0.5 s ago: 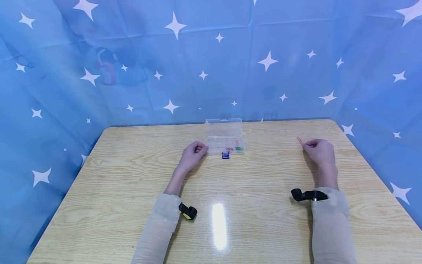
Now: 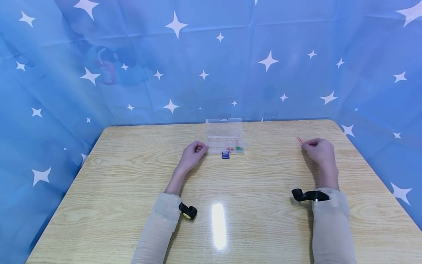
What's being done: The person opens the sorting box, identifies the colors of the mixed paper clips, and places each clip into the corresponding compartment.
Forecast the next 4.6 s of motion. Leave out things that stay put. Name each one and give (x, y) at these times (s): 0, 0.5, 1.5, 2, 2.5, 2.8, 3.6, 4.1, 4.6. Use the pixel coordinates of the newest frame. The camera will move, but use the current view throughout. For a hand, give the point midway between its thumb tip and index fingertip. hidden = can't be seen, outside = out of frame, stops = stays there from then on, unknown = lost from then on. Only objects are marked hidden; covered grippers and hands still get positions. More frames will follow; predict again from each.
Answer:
pink paper clip: (301, 144) (292, 137) (264, 128) (252, 131) (243, 136) (239, 139) stops
right hand: (310, 145) (300, 139) (272, 131) (261, 133) (251, 137) (248, 139) (250, 140) (263, 139) (278, 136)

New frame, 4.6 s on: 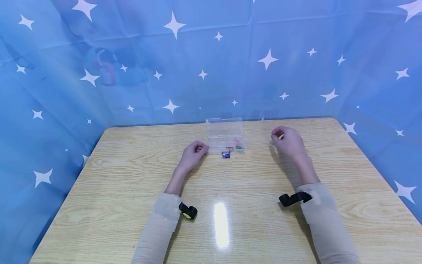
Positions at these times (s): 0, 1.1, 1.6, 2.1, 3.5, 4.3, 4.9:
pink paper clip: (300, 138) (300, 138) (300, 138) (298, 138) (273, 142) (249, 136) (239, 138)
right hand: (278, 135) (310, 136) (308, 138) (308, 141) (282, 139) (258, 137) (248, 139)

